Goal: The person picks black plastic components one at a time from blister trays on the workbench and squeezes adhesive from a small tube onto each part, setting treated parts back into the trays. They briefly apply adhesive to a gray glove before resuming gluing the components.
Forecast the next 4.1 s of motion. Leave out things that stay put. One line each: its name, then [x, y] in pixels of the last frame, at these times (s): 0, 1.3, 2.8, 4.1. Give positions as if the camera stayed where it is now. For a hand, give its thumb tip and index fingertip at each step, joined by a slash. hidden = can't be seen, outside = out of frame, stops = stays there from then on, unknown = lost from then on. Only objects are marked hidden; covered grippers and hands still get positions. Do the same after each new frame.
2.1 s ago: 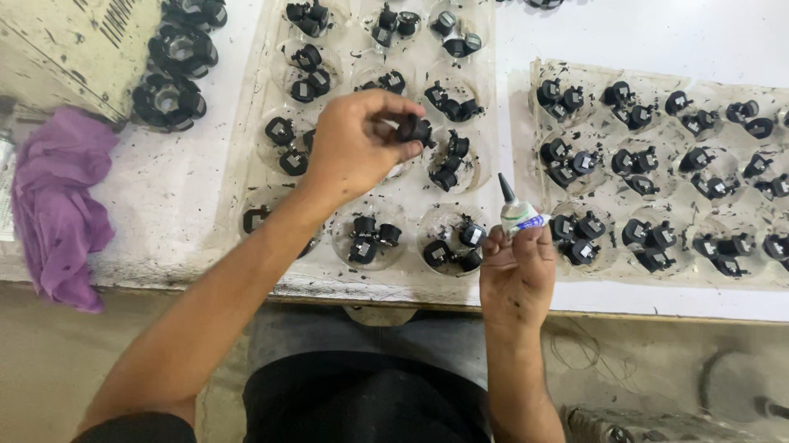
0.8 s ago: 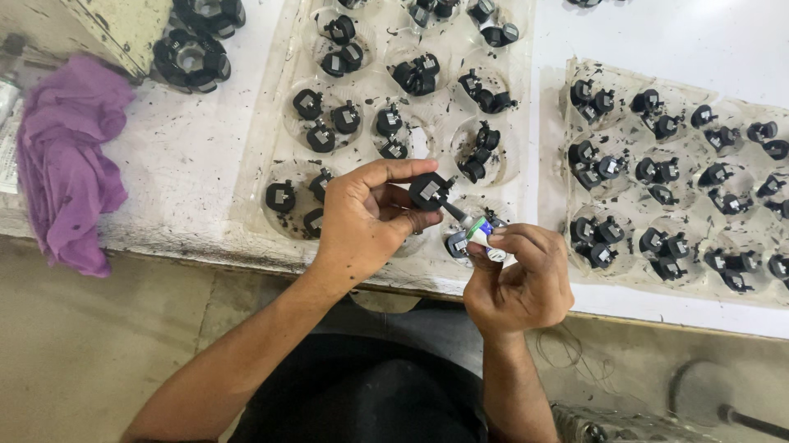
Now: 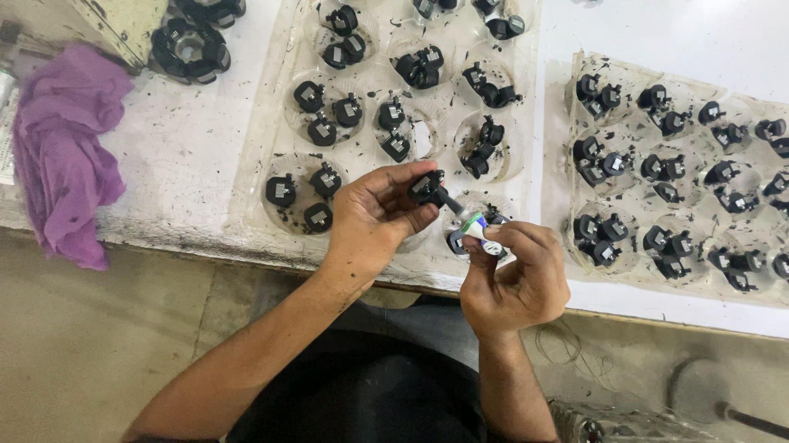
small adhesive tube with dark nozzle: [475, 226] [483, 229] [548, 236] [570, 245]
black plastic component: [427, 188] [437, 215] [421, 103] [472, 207]
left hand: [435, 215]/[433, 169] [434, 229]/[443, 202] [422, 126]/[410, 96] [453, 221]/[462, 196]
right hand: [473, 229]/[501, 232] [481, 235]/[509, 236] [548, 247]/[580, 252] [570, 255]/[594, 260]

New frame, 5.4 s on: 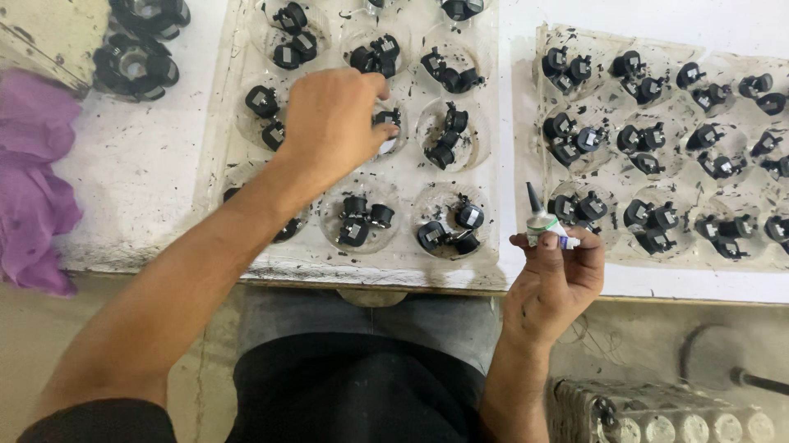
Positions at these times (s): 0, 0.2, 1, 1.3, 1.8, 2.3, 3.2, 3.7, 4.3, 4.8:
small adhesive tube with dark nozzle: [544, 225] [546, 224] [499, 227] [463, 234] [436, 246] [434, 242] [438, 240] [438, 242] [484, 242] [490, 232]
black plastic component: [355, 207] [355, 207] [342, 177] [352, 180] [375, 207] [375, 206] [391, 226] [384, 227] [346, 192] [345, 187]
left hand: [391, 137]/[377, 110] [356, 185]/[361, 167] [346, 189]/[362, 159] [374, 201]/[363, 157] [387, 229]/[383, 180] [391, 234]/[386, 179] [390, 242]/[402, 210] [378, 235]/[395, 210] [337, 207]/[339, 185] [373, 243]/[344, 223]
right hand: [555, 237]/[568, 233] [556, 238]/[566, 230] [505, 242]/[525, 231] [470, 248]/[492, 238] [427, 254]/[461, 255] [429, 242]/[457, 248] [435, 245]/[468, 248] [433, 244]/[463, 243] [481, 246]/[512, 247] [484, 243]/[514, 243]

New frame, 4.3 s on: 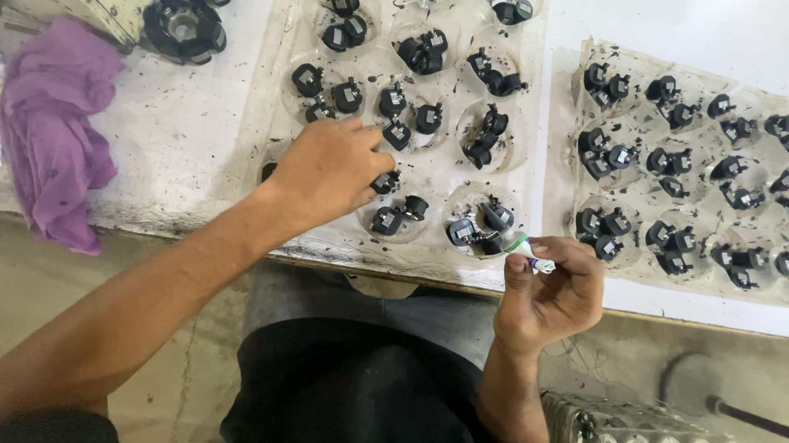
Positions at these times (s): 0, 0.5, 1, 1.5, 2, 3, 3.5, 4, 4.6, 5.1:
small adhesive tube with dark nozzle: [519, 246] [522, 238] [500, 240] [461, 264] [459, 262] [463, 256] [463, 257] [531, 260] [528, 262] [537, 262]
black plastic component: [386, 220] [391, 220] [378, 202] [408, 212] [409, 215] [421, 233] [419, 235] [370, 191] [384, 216] [386, 217]
black plastic component: [415, 208] [415, 208] [415, 208] [415, 208] [415, 208] [415, 208] [415, 208] [415, 208] [415, 208] [440, 181]
left hand: [369, 196]/[374, 175] [401, 236]/[374, 213] [393, 228]/[398, 189] [410, 239]/[416, 189] [414, 244]/[421, 191] [417, 247]/[427, 218] [407, 240]/[425, 221] [381, 214]/[374, 173] [399, 238]/[368, 207] [443, 188]/[443, 170]
right hand: [516, 250]/[545, 255] [515, 247]/[546, 250] [498, 257]/[522, 242] [449, 265]/[485, 276] [455, 261]/[482, 271] [451, 260]/[485, 268] [450, 261]/[484, 267] [526, 272]/[558, 273] [524, 264]/[552, 272] [531, 280]/[564, 273]

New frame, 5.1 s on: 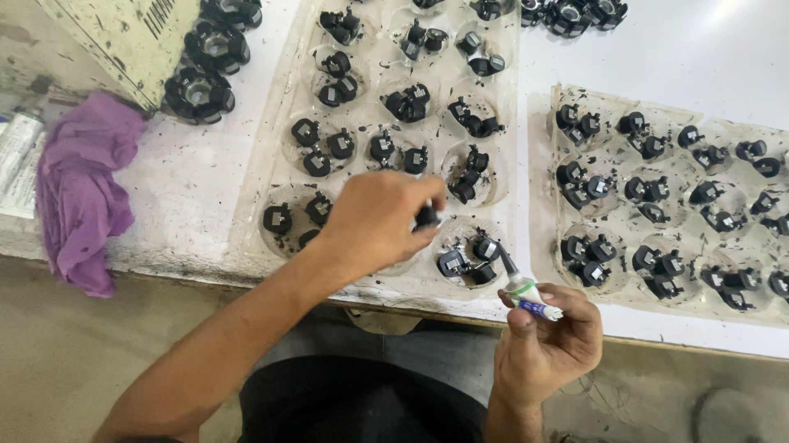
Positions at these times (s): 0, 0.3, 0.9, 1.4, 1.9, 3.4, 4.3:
small adhesive tube with dark nozzle: [521, 289] [489, 282] [451, 303] [448, 297] [441, 282] [453, 282] [507, 286]
black plastic component: [427, 217] [369, 183] [398, 241] [393, 248] [396, 243] [412, 262] [405, 229]
left hand: [430, 223]/[429, 206] [368, 172]/[370, 151] [408, 269]/[403, 218] [408, 277]/[400, 221] [406, 271]/[403, 219] [407, 273]/[420, 250] [408, 250]/[403, 215]
right hand: [517, 306]/[548, 299] [491, 290]/[516, 286] [450, 306]/[460, 322] [440, 299]/[462, 308] [440, 287]/[461, 293] [447, 286]/[474, 293] [501, 295]/[535, 299]

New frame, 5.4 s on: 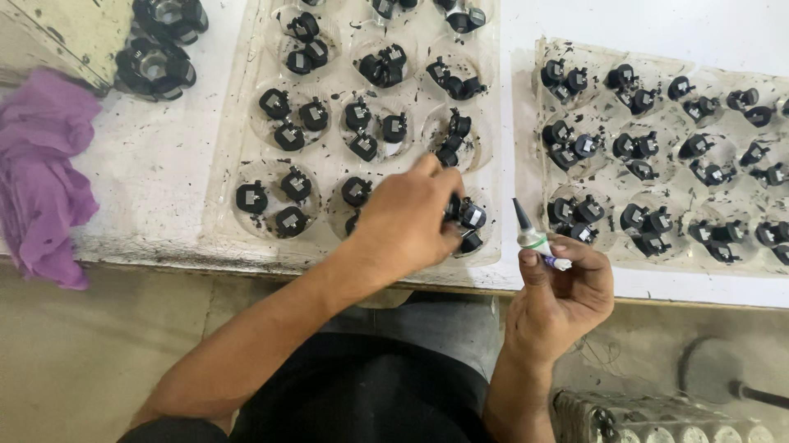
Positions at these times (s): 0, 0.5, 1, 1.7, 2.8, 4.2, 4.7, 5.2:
small adhesive tube with dark nozzle: [534, 241] [459, 249] [453, 250] [447, 254] [454, 258] [556, 267] [550, 267] [452, 246]
black plastic component: [451, 209] [414, 207] [406, 210] [404, 209] [413, 235] hidden [433, 210] [433, 210]
black plastic component: [470, 242] [470, 242] [470, 242] [470, 242] [470, 242] hidden [408, 190] [398, 201]
left hand: [444, 229]/[450, 198] [417, 233]/[424, 182] [411, 236]/[420, 184] [415, 238]/[418, 186] [408, 239]/[431, 225] [469, 240]/[493, 232] [415, 217]/[411, 175] [418, 225]/[410, 176]
right hand: [526, 250]/[558, 254] [448, 255]/[482, 262] [447, 251]/[474, 256] [443, 254]/[468, 261] [450, 260]/[475, 261] [558, 270]/[583, 283] [537, 277]/[569, 285] [443, 256]/[475, 261]

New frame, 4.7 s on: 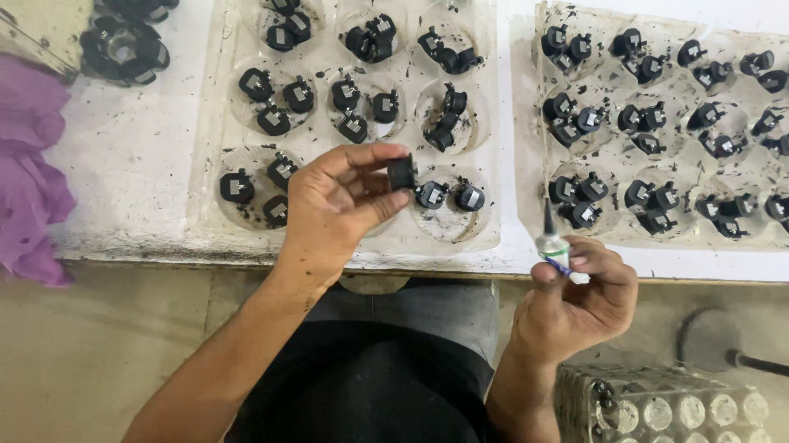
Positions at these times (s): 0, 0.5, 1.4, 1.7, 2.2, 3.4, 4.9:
small adhesive tube with dark nozzle: [552, 249] [449, 230] [436, 240] [436, 242] [467, 237] [445, 244] [566, 253]
black plastic component: [401, 172] [392, 184] [396, 195] [397, 193] [408, 208] [411, 218] hidden
left hand: [410, 201]/[403, 156] [412, 209]/[402, 157] [401, 223]/[403, 171] [403, 223]/[404, 170] [408, 228]/[413, 182] [396, 223]/[420, 207] [470, 208]/[473, 197]
right hand: [539, 259]/[572, 266] [441, 241]/[473, 245] [434, 240]/[456, 247] [435, 240]/[456, 251] [460, 246]/[493, 247] [443, 244]/[465, 250] [565, 257]/[593, 272]

